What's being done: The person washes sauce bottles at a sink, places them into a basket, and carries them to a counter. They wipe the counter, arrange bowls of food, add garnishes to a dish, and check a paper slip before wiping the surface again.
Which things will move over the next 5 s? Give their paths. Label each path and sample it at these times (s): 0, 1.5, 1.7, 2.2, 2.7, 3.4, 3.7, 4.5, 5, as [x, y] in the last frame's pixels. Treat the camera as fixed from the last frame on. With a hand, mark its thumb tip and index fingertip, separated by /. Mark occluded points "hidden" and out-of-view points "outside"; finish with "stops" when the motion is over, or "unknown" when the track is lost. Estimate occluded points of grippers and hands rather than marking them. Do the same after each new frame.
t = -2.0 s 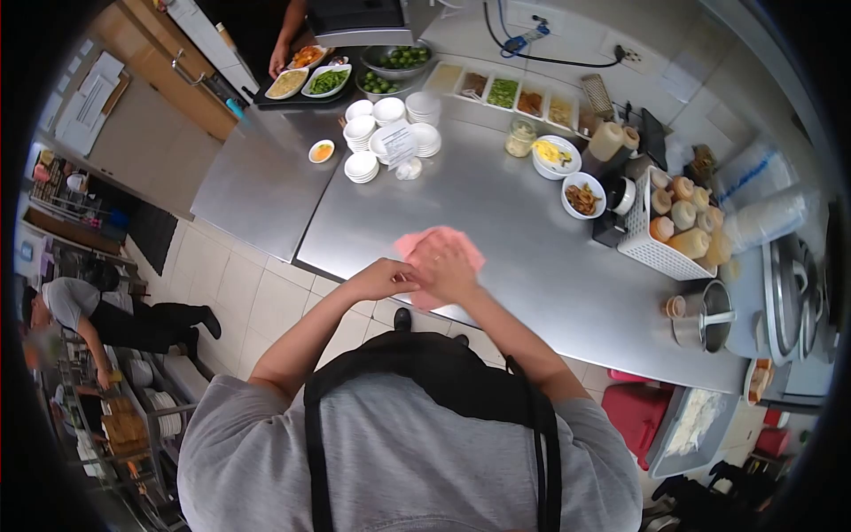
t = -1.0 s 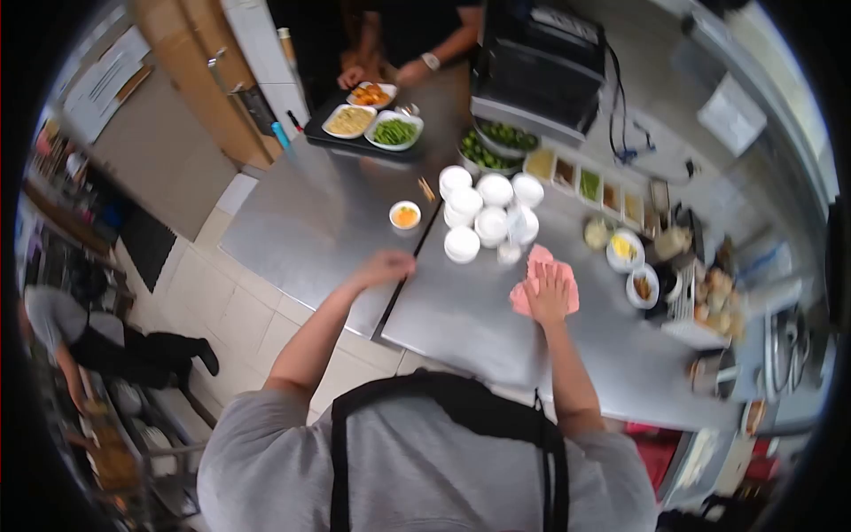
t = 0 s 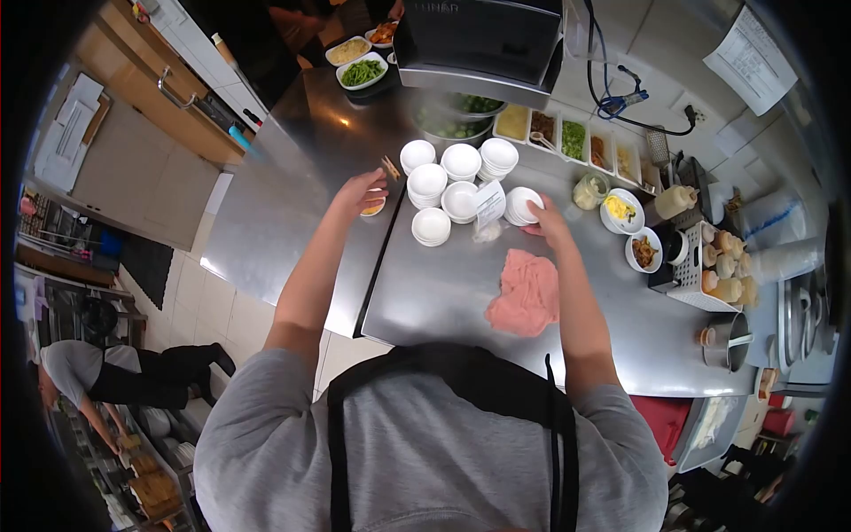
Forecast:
pink cloth: [525, 293] [525, 293] [525, 293] [525, 293] [525, 293] [525, 293] [525, 293] [525, 293] [543, 289]
stack of small white dishes: [524, 206] [437, 233] stops
stack of small white dishes: [431, 227] [431, 227] [431, 227] [431, 227] [431, 227] [386, 213] [404, 144] [421, 153] [421, 153]
left hand: [381, 166]/[384, 173] [398, 154]/[390, 150] [408, 150]/[402, 151] [409, 153]/[402, 150] [390, 188]/[388, 184] [377, 206]/[379, 201] [392, 143]/[393, 141] [404, 133]/[402, 139] [383, 152]/[376, 152]
right hand: [529, 198]/[533, 193] [469, 214]/[467, 205] [528, 155]/[529, 154] [512, 142]/[502, 157] [500, 229]/[507, 211] [512, 253]/[518, 238] [515, 236]/[519, 224] [525, 156]/[527, 159] [526, 279]/[531, 261]

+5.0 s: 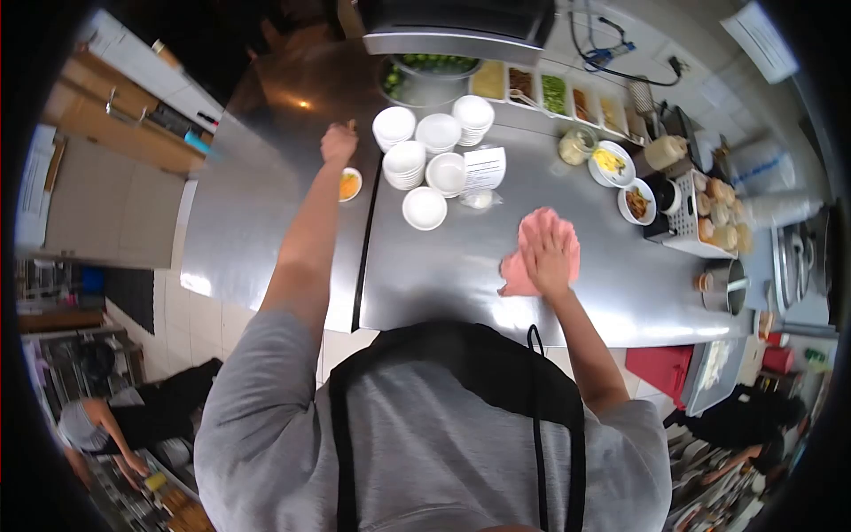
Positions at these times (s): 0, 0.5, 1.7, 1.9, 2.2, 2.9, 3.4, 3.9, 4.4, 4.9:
pink cloth: [541, 253] [535, 175] [438, 293] [430, 290] stops
wooden clothespin: hidden [354, 218] [443, 291] [463, 313] [541, 392] [639, 355] [628, 342] [633, 337] [645, 340] hidden
left hand: [351, 130]/[344, 131] [355, 224]/[347, 217] [431, 301]/[439, 280] [454, 328]/[457, 308] [530, 390]/[537, 376] [420, 398]/[417, 384] [448, 408]/[447, 395] [435, 412]/[430, 400] [454, 412]/[449, 399] [453, 416]/[445, 404]
right hand: [524, 245]/[527, 226] [523, 170]/[533, 145] [413, 307]/[415, 283] [481, 308]/[478, 288] [560, 388]/[554, 379] [646, 359]/[647, 355] [640, 340]/[651, 329] [642, 339]/[657, 331] [647, 347]/[647, 343] [643, 346]/[643, 343]

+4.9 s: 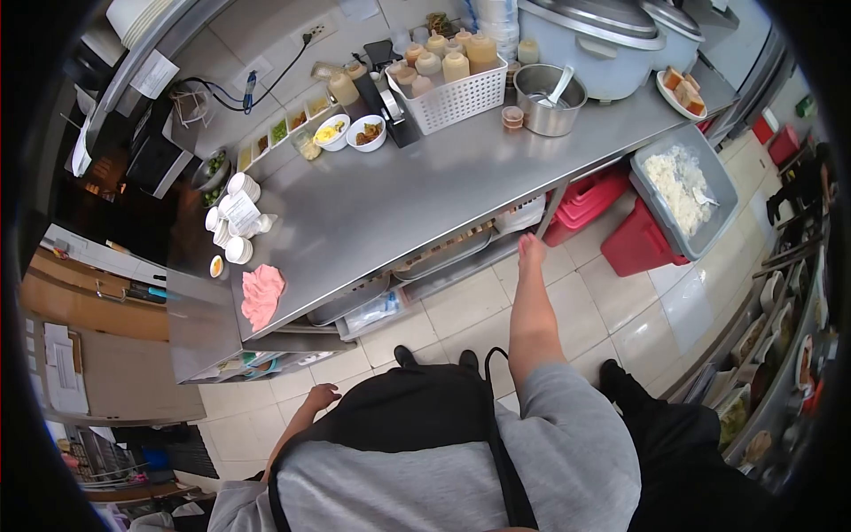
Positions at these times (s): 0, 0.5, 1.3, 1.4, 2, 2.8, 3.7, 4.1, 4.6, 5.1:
translucent squeeze bottle with brown sauce: [346, 93] [346, 93] [346, 93] [346, 93] [346, 93] [343, 91] [278, 148] [277, 219] [290, 224] [237, 262]
left hand: [342, 393]/[337, 386] [370, 345]/[370, 334] [356, 209]/[360, 208] [362, 200]/[374, 200] [341, 216]/[320, 206] [290, 233]/[294, 226] [291, 178]/[268, 164] [285, 208]/[274, 208] [299, 221]/[286, 218] [249, 261]/[240, 251]
right hand: [529, 230]/[529, 228] [581, 305]/[581, 302] [557, 166]/[557, 165] [530, 149]/[530, 148] [409, 173]/[403, 168] [328, 95]/[342, 73] [267, 148]/[271, 117] [335, 79]/[342, 54] [347, 77]/[352, 61] [262, 207]/[270, 208]

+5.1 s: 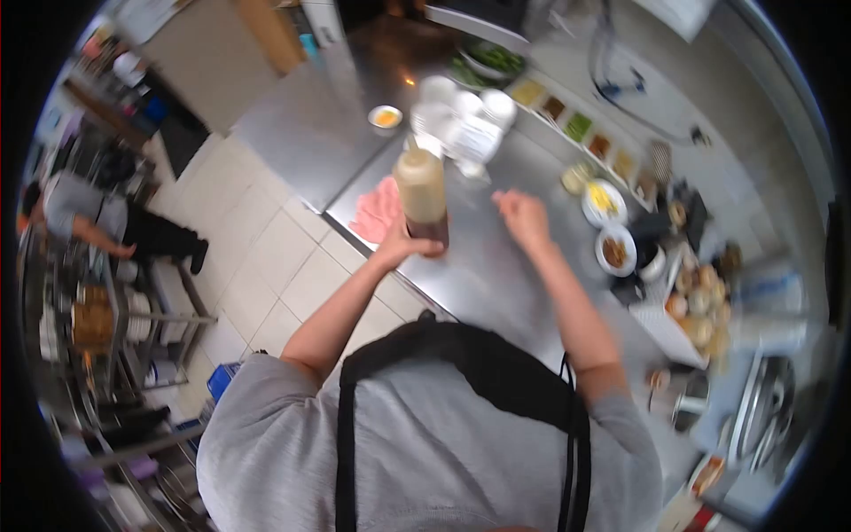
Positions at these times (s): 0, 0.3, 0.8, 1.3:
pink cloth: [378, 211] [409, 205] [534, 300] [473, 237]
translucent squeeze bottle with brown sauce: [423, 199] [362, 214] [304, 229] [400, 238]
left hand: [441, 245]/[440, 205] [360, 244]/[370, 225] [281, 242]/[318, 233] [428, 267]/[423, 238]
right hand: [504, 196]/[506, 202] [376, 214]/[374, 197] [515, 322]/[514, 295] [478, 247]/[485, 221]

